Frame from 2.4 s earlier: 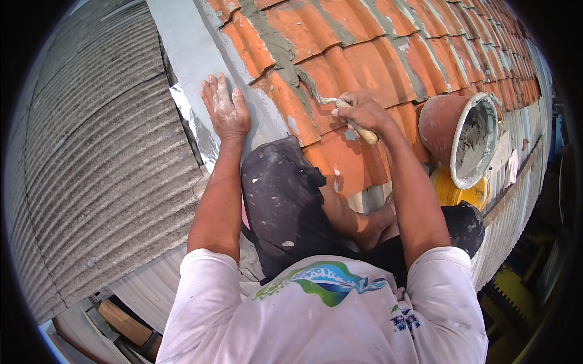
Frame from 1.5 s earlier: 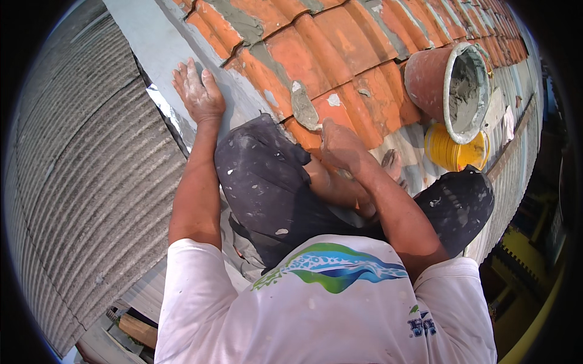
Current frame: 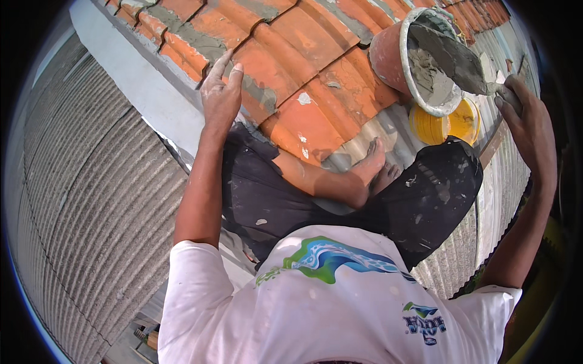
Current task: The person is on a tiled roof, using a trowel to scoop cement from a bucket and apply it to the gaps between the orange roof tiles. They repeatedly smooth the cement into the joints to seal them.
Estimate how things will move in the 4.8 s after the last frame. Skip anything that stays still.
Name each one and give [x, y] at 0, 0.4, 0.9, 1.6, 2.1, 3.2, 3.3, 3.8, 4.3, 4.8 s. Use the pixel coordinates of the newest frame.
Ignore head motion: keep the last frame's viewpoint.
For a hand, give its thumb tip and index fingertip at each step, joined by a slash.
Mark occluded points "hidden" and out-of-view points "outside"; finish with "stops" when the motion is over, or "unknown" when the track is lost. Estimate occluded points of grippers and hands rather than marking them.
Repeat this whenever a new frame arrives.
cement trowel with wooden handle: [478, 82] [443, 79] [456, 88] [315, 140] [292, 129] [311, 143] [312, 133] [315, 137] [297, 136] [289, 135]
left hand: [232, 68]/[223, 58] [413, 85]/[394, 61] [412, 84]/[396, 60] [191, 95]/[170, 87] stops
right hand: [494, 95]/[498, 77] [465, 84]/[462, 79] [466, 103]/[472, 109] [328, 150]/[337, 141] [303, 138]/[310, 134] [320, 150]/[329, 144] [317, 146]/[326, 143] [319, 151]/[325, 150] [299, 145]/[305, 150] [297, 143]/[301, 147]

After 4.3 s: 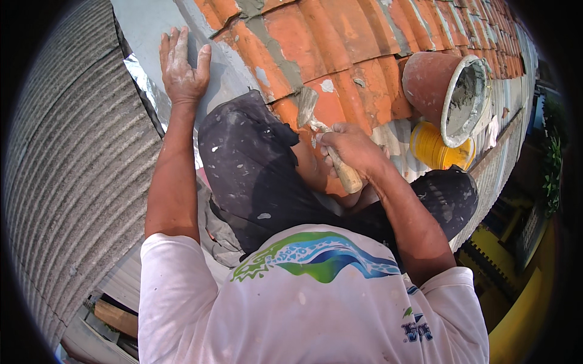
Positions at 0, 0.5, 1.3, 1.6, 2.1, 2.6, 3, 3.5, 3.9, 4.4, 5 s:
cement trowel with wooden handle: [319, 127] [321, 127] [317, 117] [313, 115] [285, 80] [402, 85] [506, 149] [473, 132] [468, 109] [459, 112] [487, 149]
right hand: [320, 138]/[323, 144] [330, 138]/[329, 142] [321, 133]/[320, 135] [314, 132]/[316, 133] [293, 96]/[298, 98] [419, 121]/[410, 100] [507, 169]/[509, 163] [489, 148]/[491, 143] [480, 120]/[478, 119] [473, 128]/[478, 137] [491, 165]/[483, 166]

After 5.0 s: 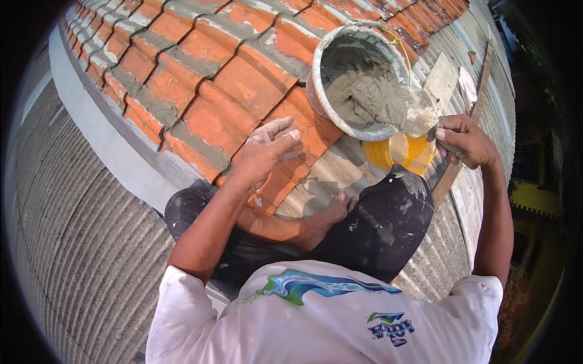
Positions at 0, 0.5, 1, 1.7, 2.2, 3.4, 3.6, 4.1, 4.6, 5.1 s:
cement trowel with wooden handle: [421, 118] [244, 86] [234, 94] [225, 87] [230, 93] [249, 116] [258, 113] [257, 103] [251, 104] [253, 106]
left hand: [290, 132]/[284, 120] [144, 142]/[125, 139] stops
right hand: [434, 133]/[431, 139] [265, 107]/[272, 101] [262, 112]/[254, 100] [244, 92]/[247, 86] [254, 100]/[255, 93] [271, 125]/[270, 122] [280, 124]/[279, 117] [280, 110]/[277, 103] [272, 109]/[270, 101] [276, 114]/[272, 106]

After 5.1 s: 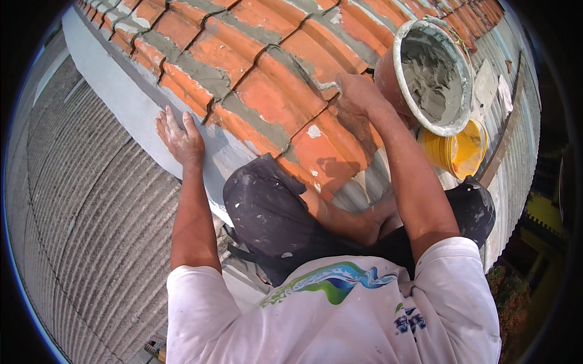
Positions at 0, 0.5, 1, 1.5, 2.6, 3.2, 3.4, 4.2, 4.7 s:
cement trowel with wooden handle: [319, 86] [329, 95] [462, 70] [433, 96] [365, 132] [342, 137] [334, 115] [348, 131] [338, 104]
right hand: [345, 98]/[339, 88] [355, 109]/[351, 99] [483, 83]/[480, 68] [448, 96]/[445, 97] [396, 164]/[406, 151] [363, 148]/[364, 144] [350, 134]/[353, 130] [367, 140]/[370, 129] [358, 124]/[360, 111]

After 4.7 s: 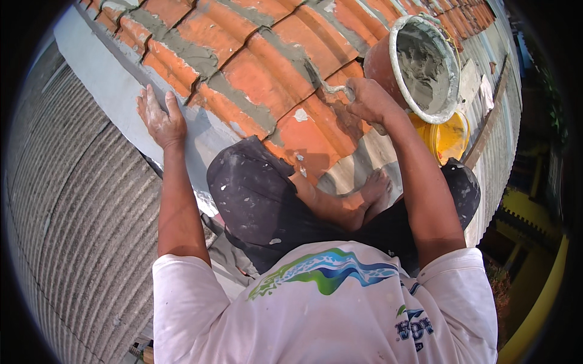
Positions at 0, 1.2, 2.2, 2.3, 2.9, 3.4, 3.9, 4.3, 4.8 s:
cement trowel with wooden handle: [328, 88] [310, 113] [327, 120] [331, 122] [419, 81] [399, 72] [445, 130] [344, 110] [325, 104]
right hand: [347, 108]/[349, 96] [330, 141]/[333, 131] [349, 137]/[347, 132] [352, 138]/[350, 132] [443, 83]/[441, 81] [429, 89]/[431, 87] [471, 168]/[462, 146] [353, 126]/[362, 126] [327, 113]/[340, 114]

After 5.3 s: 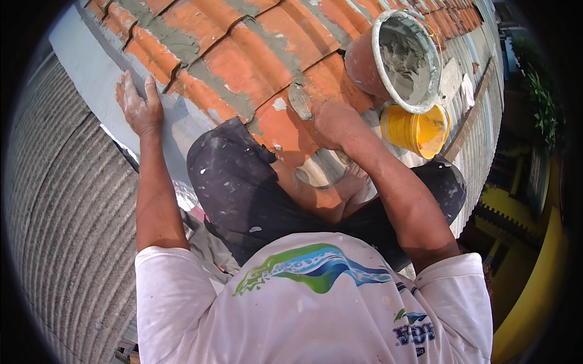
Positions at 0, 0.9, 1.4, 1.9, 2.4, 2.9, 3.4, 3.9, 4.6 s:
cement trowel with wooden handle: [307, 111] [314, 101] [299, 93] [291, 75] [402, 55] [415, 84] [425, 100] stops
small brush with red-tipped handle: [422, 146] [422, 146] [422, 146] [422, 146] [422, 146] [422, 146] [422, 146] [424, 147] [486, 127]
right hand: [315, 126]/[326, 123] [325, 114]/[335, 124] [303, 110]/[314, 107] [302, 90]/[304, 89] [424, 86]/[429, 68] [424, 102]/[422, 91] [446, 140]/[449, 144] [402, 141]/[403, 141] [483, 145]/[486, 144]

